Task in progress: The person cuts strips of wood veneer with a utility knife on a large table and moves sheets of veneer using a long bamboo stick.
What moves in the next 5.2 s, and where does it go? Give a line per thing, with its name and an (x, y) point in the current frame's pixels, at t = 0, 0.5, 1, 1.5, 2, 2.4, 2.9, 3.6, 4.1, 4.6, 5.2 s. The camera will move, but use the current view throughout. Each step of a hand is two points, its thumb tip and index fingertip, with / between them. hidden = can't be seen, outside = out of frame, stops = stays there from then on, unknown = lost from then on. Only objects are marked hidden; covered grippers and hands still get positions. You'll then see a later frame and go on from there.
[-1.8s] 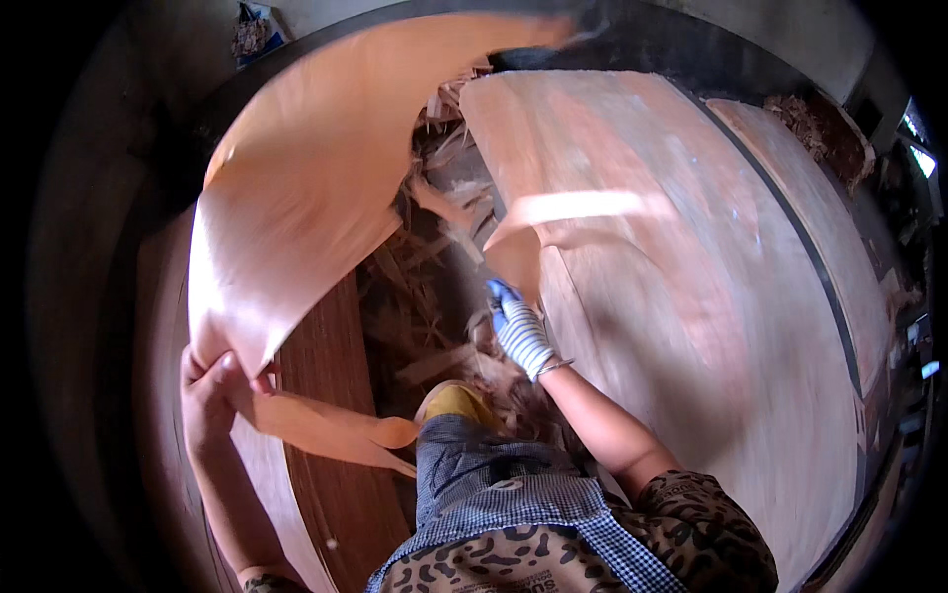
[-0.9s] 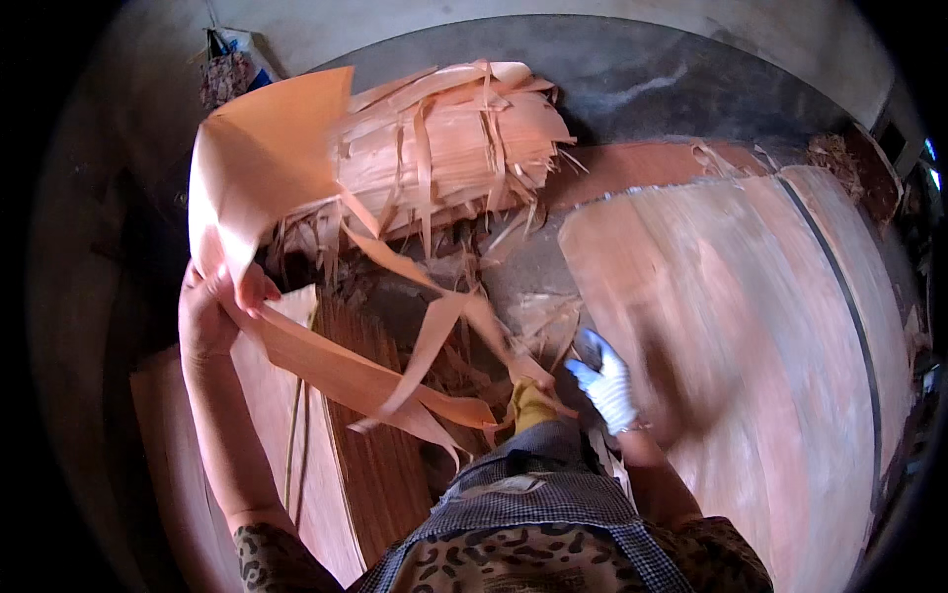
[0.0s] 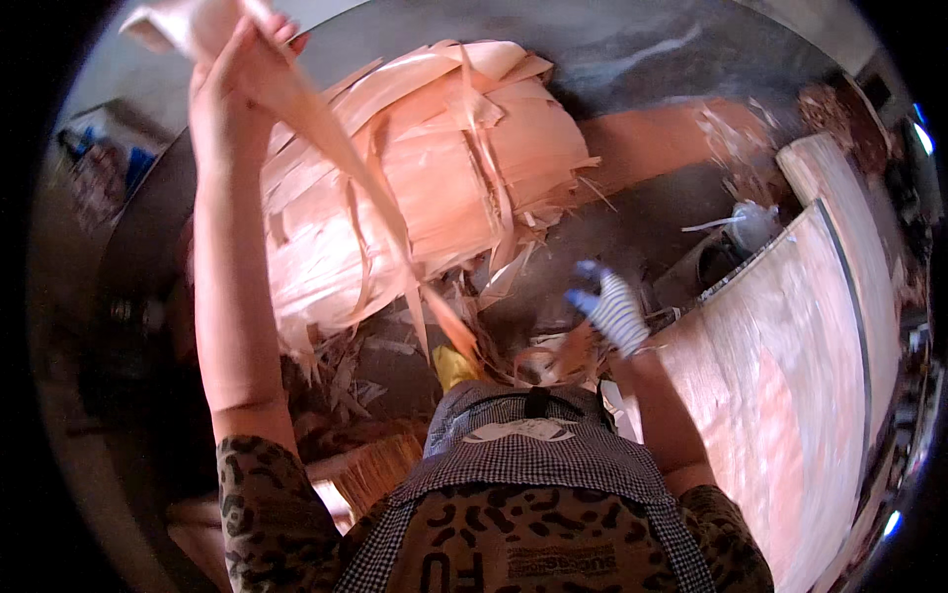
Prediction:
bunch of thin veneer offcuts: (267, 71) (354, 51) (441, 89) (468, 102) hidden hidden hidden hidden hidden hidden hidden
white tape strip: (711, 224) (711, 224) (711, 224) (711, 224) (718, 220) (725, 216) (735, 211) (723, 208) (701, 273) (498, 323) (532, 399)
left hand: (241, 28)/(262, 11) (284, 2)/outside (271, 167)/(280, 174) (469, 140)/(473, 149) (681, 220)/(680, 221) (707, 235)/(710, 237) (688, 183)/(691, 192) (702, 203)/(697, 199) (707, 253)/(708, 262) (665, 274)/(685, 292) (583, 361)/(577, 374)
right hand: (570, 295)/(583, 266) (560, 174)/(572, 178) (502, 149)/(504, 121) (607, 290)/(608, 284) (664, 275)/(666, 281) (668, 240)/(672, 245) (732, 209)/(736, 214) (683, 231)/(682, 233) (681, 290)/(675, 299) (374, 340)/(372, 340) (481, 412)/(477, 420)

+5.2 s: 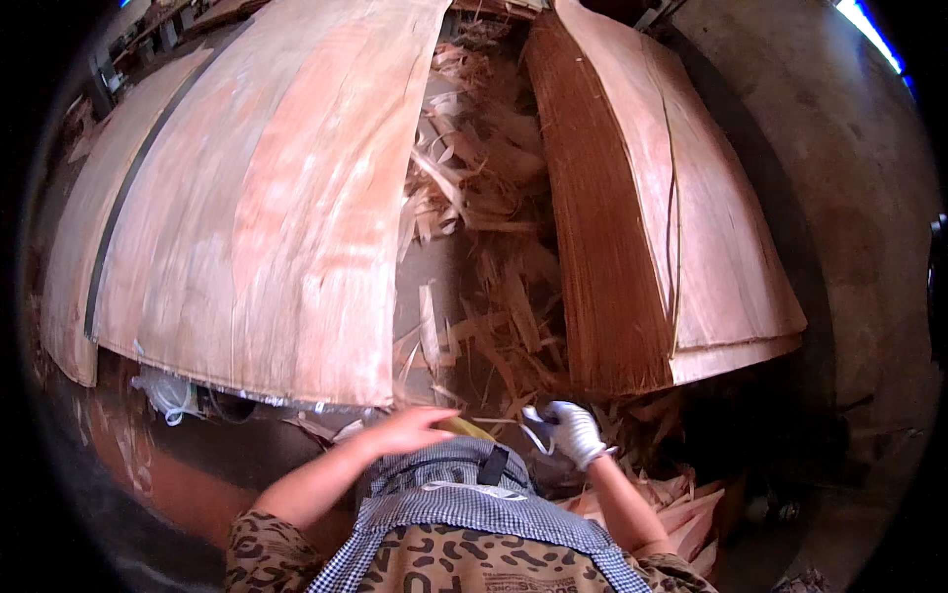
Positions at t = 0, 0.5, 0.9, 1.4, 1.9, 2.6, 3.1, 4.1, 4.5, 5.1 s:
dark utility knife: hidden (550, 284) (528, 160) (366, 137) (259, 289) (294, 189) (414, 90) (310, 102) (302, 90) (258, 137)
white tape strip: (504, 423) (537, 252) (497, 156) (353, 150) (341, 167) (325, 191) (405, 109) (360, 92) (341, 79) (317, 97)
left hand: (444, 436)/(449, 421) (529, 275)/(527, 281) (505, 179)/(498, 166) (333, 228)/(330, 231) (260, 316)/(244, 309) (275, 237)/(259, 228) (316, 163)/(305, 160) (293, 113)/(283, 109) (288, 115)/(278, 114) (252, 143)/(246, 140)
right hand: (546, 425)/(551, 418) (545, 263)/(541, 261) (521, 149)/(522, 150) (370, 141)/(366, 143) (257, 298)/(265, 292) (293, 194)/(301, 197) (390, 99)/(398, 105) (303, 109)/(307, 111) (298, 97)/(301, 99) (252, 138)/(259, 139)

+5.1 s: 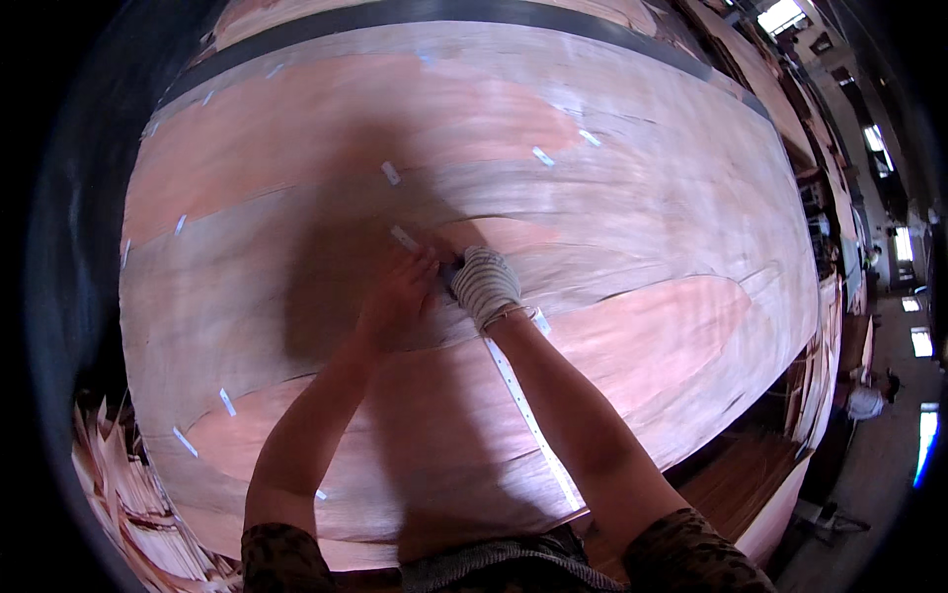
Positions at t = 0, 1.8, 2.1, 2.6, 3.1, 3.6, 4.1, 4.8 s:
dark utility knife: (453, 270) (681, 292) (716, 311) (715, 390) (743, 378) (755, 447) (795, 376) (780, 259)
white tape strip: (527, 415) (661, 372) (679, 370) (711, 413) (729, 398) (752, 442) (783, 384) (785, 293)
left hand: (421, 282)/(428, 259) (660, 288)/(668, 269) (722, 320)/(729, 305) (658, 329)/(663, 306) (669, 354)/(670, 336) (732, 364)/(738, 345) (719, 368)/(724, 354) (783, 272)/(785, 259)
right hand: (441, 264)/(456, 266) (691, 290)/(683, 287) (719, 304)/(715, 304) (713, 391)/(705, 394) (738, 382)/(736, 377) (753, 445)/(751, 446) (793, 377)/(793, 375) (781, 257)/(777, 260)

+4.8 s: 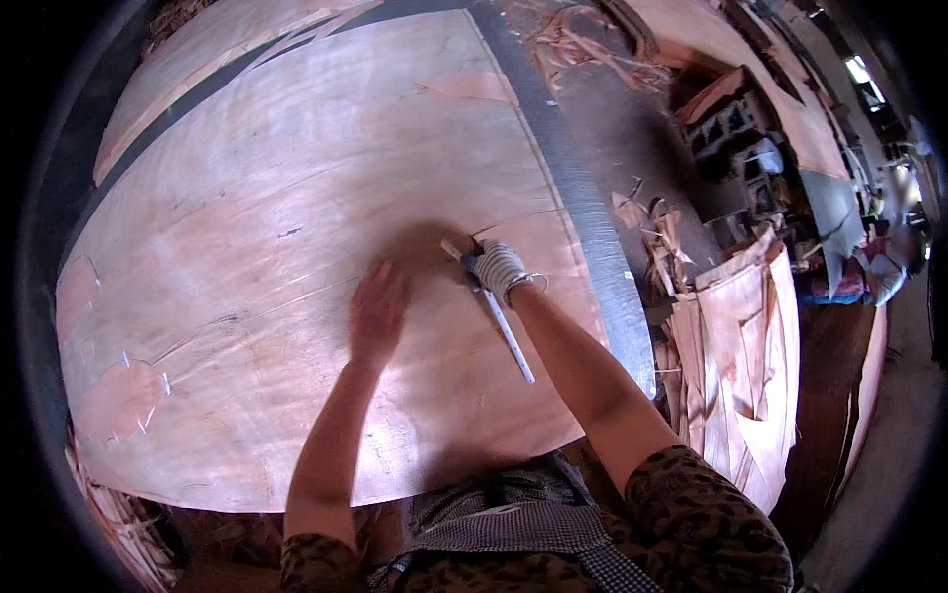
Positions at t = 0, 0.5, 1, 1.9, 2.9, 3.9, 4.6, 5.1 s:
dark utility knife: (474, 258) (556, 234) (578, 298) (426, 94) (538, 133) hidden hidden hidden
white tape strip: (507, 332) (561, 298) (585, 353) (405, 99) hidden hidden hidden hidden
left hand: (398, 302)/(400, 272) (477, 246)/(476, 224) (548, 281)/(557, 255) (373, 115)/(373, 94) (493, 98)/(498, 83) (347, 433)/(337, 433) (308, 541)/(303, 531) (250, 581)/(249, 578)
right hand: (460, 256)/(470, 262) (542, 228)/(543, 239) (570, 296)/(570, 301) (406, 97)/(420, 103) (515, 118)/(528, 118) (486, 360)/(497, 358) (275, 470)/(277, 465) (141, 474)/(140, 466)

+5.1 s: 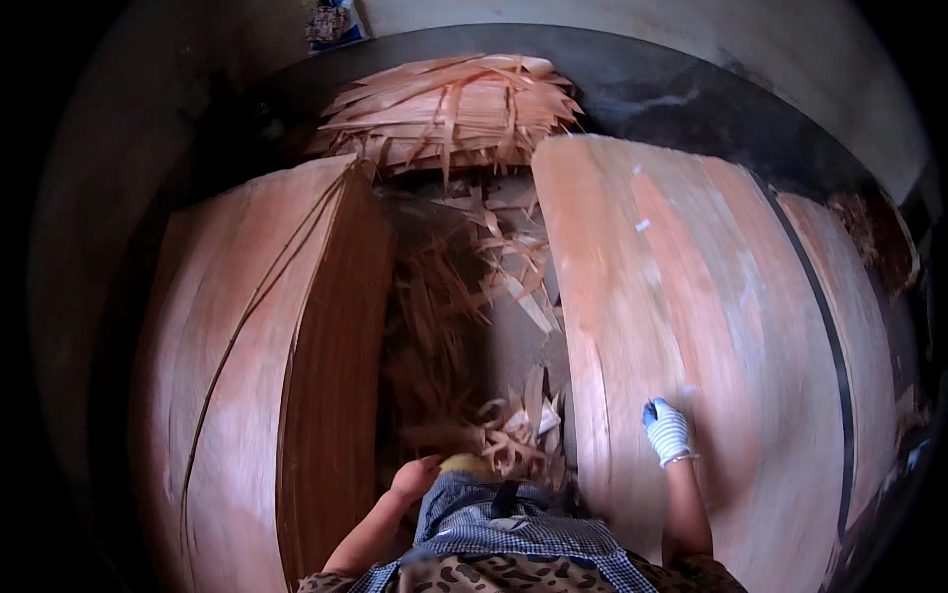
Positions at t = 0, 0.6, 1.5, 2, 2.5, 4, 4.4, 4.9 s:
long bamboo stick: (237, 329) (237, 329) (249, 376) (259, 405) (261, 419) (740, 324) (696, 224) (716, 236)
left hand: (439, 473)/(439, 461) (451, 264)/(448, 266) (532, 164)/(535, 170) (537, 157)/(540, 164) (515, 153)/(517, 160) (720, 157)/(725, 163) (768, 200)/(776, 201) (762, 213)/(760, 216)
right hand: (647, 409)/(654, 409) (643, 335)/(650, 339) (565, 241)/(570, 248) (360, 202)/(355, 209) (364, 219)/(355, 228) (669, 168)/(670, 175) (631, 148)/(633, 155) (657, 129)/(658, 134)

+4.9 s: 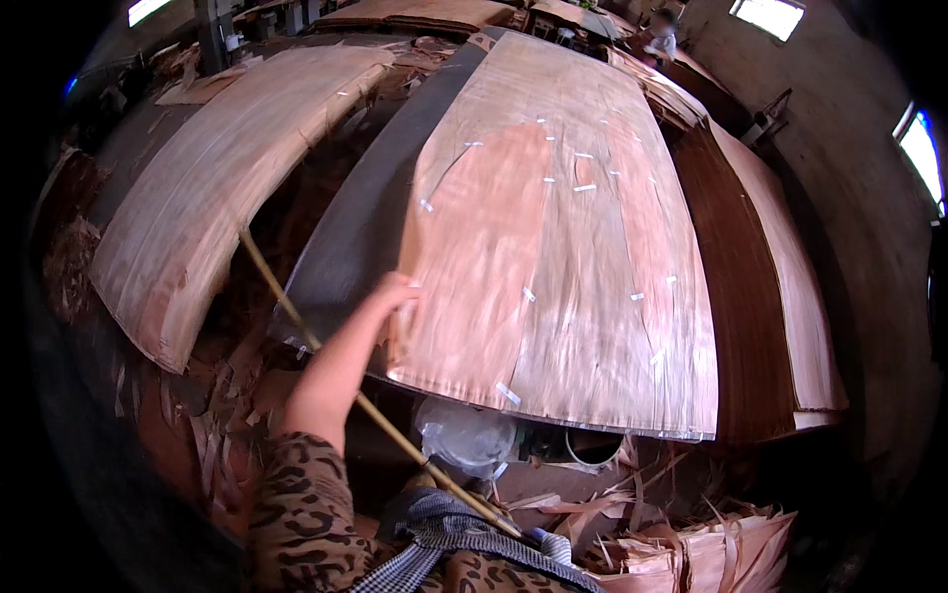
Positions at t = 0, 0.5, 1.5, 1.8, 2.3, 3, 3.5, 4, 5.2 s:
dark utility knife: hidden hidden (718, 443) (768, 453) (823, 456) (862, 416) (861, 414) (843, 415) (833, 405)
long bamboo stick: (363, 400) (529, 467) (712, 487) hidden hidden hidden hidden hidden hidden
large patched veneer sheet: (555, 237) (573, 215) (620, 243) (673, 269) (743, 301) (771, 315) (776, 315) (764, 304) (752, 305)
left hand: (420, 295)/(416, 298) (411, 208)/(434, 208) (548, 325)/(549, 326) (656, 339)/(654, 342) (752, 380)/(748, 384) (784, 410)/(784, 420) (792, 412)/(792, 415) (784, 412)/(779, 406) (750, 396)/(745, 393)
right hand: (523, 547)/(520, 537) (531, 549)/(536, 542) (722, 419)/(709, 424) (777, 426)/(772, 432) (823, 447)/(819, 451) (857, 413)/(856, 409) (857, 411)/(856, 408) (840, 413)/(839, 410) (830, 402)/(829, 401)

